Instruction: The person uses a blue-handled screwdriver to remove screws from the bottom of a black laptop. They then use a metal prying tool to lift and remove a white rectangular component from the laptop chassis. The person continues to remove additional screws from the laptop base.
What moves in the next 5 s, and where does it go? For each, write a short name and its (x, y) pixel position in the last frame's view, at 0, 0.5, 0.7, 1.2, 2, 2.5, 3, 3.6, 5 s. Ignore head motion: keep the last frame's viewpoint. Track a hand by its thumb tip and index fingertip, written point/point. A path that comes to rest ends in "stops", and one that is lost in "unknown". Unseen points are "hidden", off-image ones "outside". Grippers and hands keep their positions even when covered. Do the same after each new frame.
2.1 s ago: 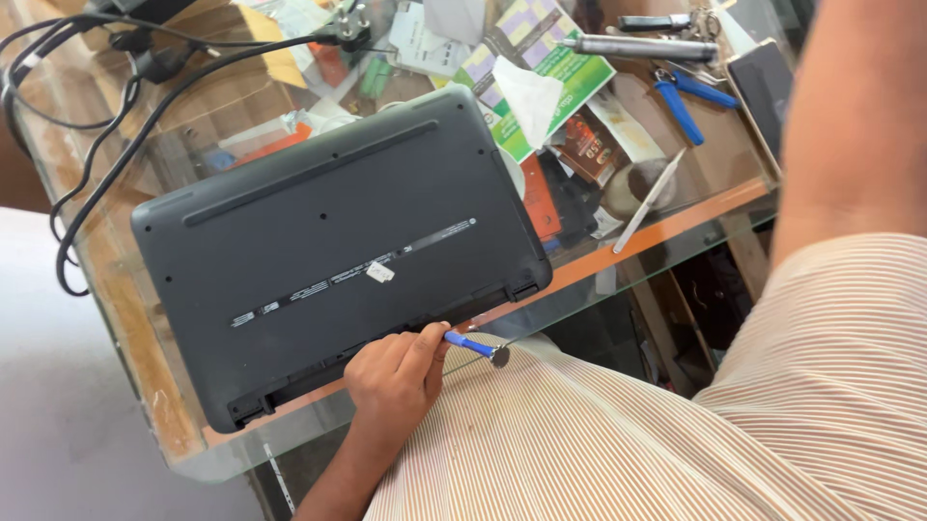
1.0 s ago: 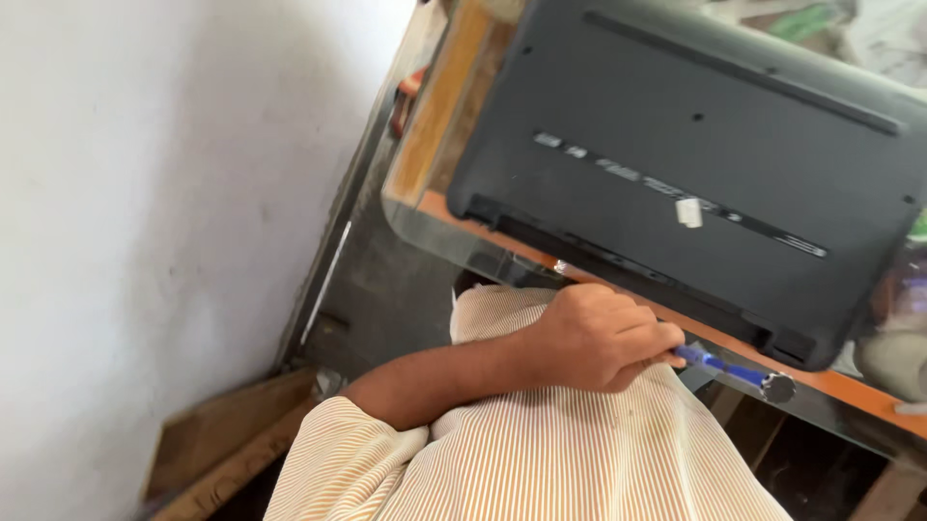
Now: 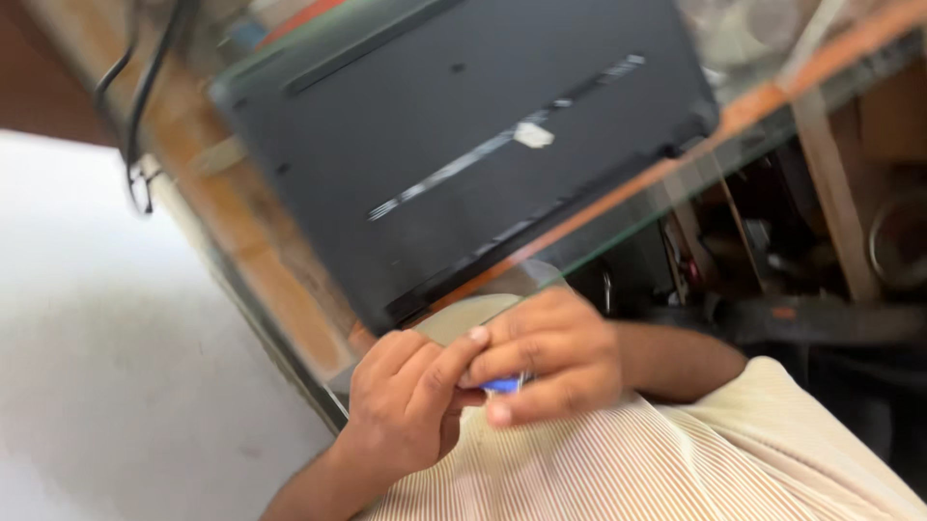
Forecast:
blue-handled screwdriver: (500, 385) (359, 337) (335, 321) (369, 282) (400, 251) (407, 243) (414, 240) stops
metal tweezers: hidden (809, 46) (823, 26) (663, 221) (569, 235) (565, 252) (563, 231) (565, 221) (550, 209)
left hand: (485, 370)/(478, 324) (376, 336)/(361, 326) (347, 327)/(337, 315) (380, 298)/(379, 281) (404, 267)/(403, 257) (410, 261)/(409, 251) (415, 258)/(413, 250) stops
right hand: (505, 427)/(500, 394) outside outside (651, 232)/(639, 196) (490, 275)/(493, 262) (488, 285)/(489, 266) (490, 270)/(482, 254) (485, 258)/(487, 247) (474, 265)/(474, 249)

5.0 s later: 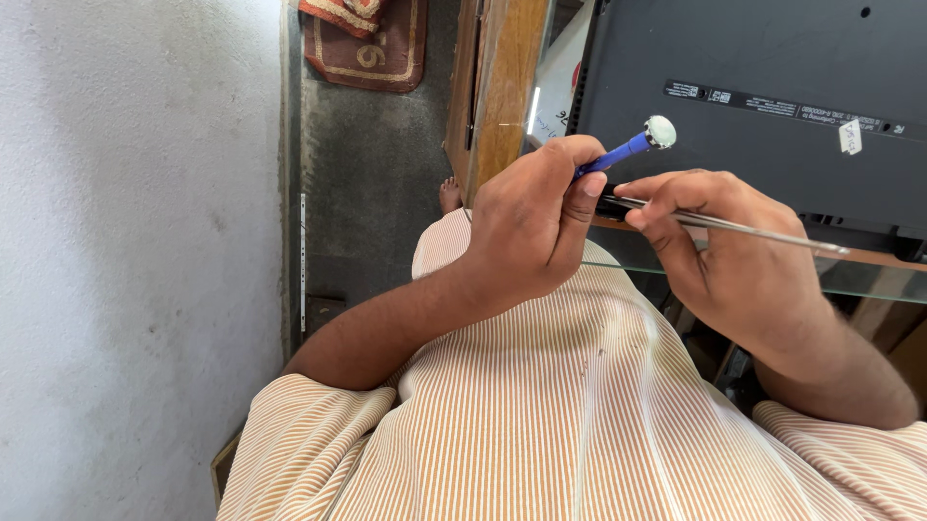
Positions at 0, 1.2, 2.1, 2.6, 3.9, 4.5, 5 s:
blue-handled screwdriver: (611, 158) (558, 186) (559, 185) (569, 180) (560, 168) (827, 225) (787, 200)
metal tweezers: (727, 226) (899, 257) (810, 282) (881, 280) (814, 115) (847, 112) (847, 112)
left hand: (601, 176)/(597, 166) (583, 185)/(571, 178) (581, 186)/(567, 180) (583, 187)/(572, 179) (550, 185)/(564, 171) (725, 253)/(717, 211) (646, 222)/(656, 205)
right hand: (628, 219)/(653, 204) (828, 222)/(844, 232) (716, 233)/(740, 247) (744, 240)/(788, 264) (818, 159)/(827, 115) (813, 228)/(812, 201) (759, 210)/(897, 171)

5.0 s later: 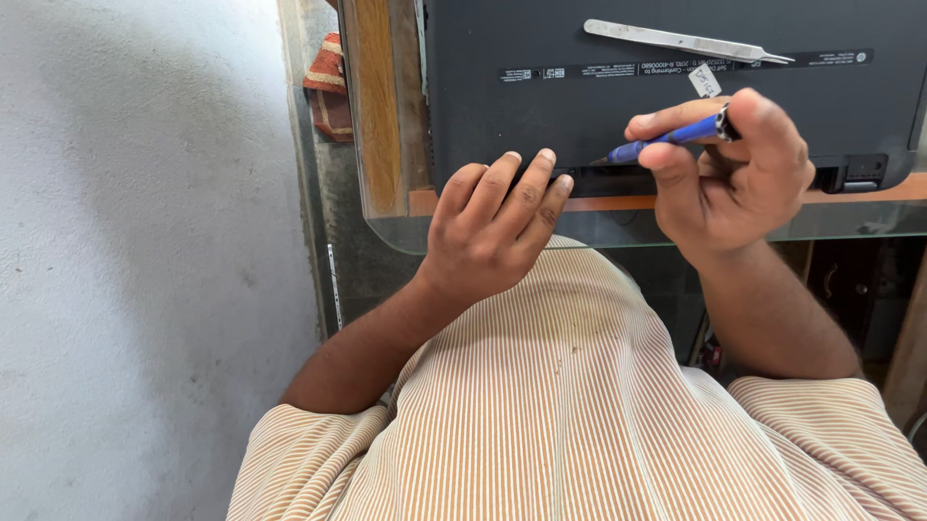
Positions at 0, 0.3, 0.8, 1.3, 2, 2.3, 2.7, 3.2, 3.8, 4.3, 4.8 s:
blue-handled screwdriver: (659, 142) (635, 154) (621, 164) (607, 171) hidden hidden hidden hidden (582, 174) hidden hidden
left hand: (552, 197)/(557, 178) (559, 196)/(566, 175) (559, 197)/(565, 174) (557, 194)/(557, 178) (568, 183)/(553, 168) (555, 180)/(544, 170) (553, 176)/(543, 168) (553, 174)/(552, 154) (560, 176)/(548, 157) (558, 178)/(545, 160) (563, 177)/(553, 159)
right hand: (646, 160)/(744, 84) (628, 173)/(698, 108) (602, 175)/(646, 145) (621, 166)/(628, 140) (601, 171)/(606, 139) (565, 204)/(584, 170) (579, 171)/(566, 141) (563, 198)/(565, 171) (584, 181)/(580, 147) (581, 190)/(580, 163) (579, 190)/(584, 158)

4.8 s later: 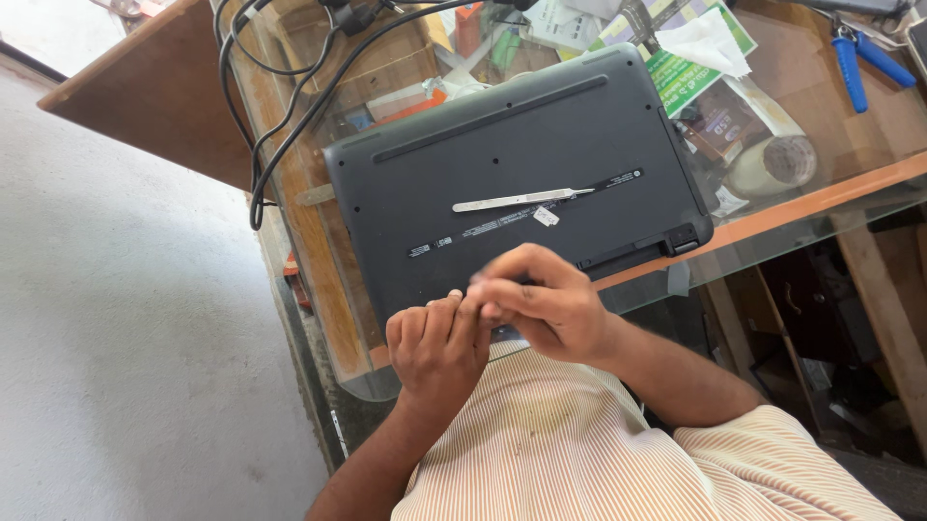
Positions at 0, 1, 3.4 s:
right hand: (488, 312)/(478, 293) (485, 319)/(481, 303) (926, 132)/(881, 109)

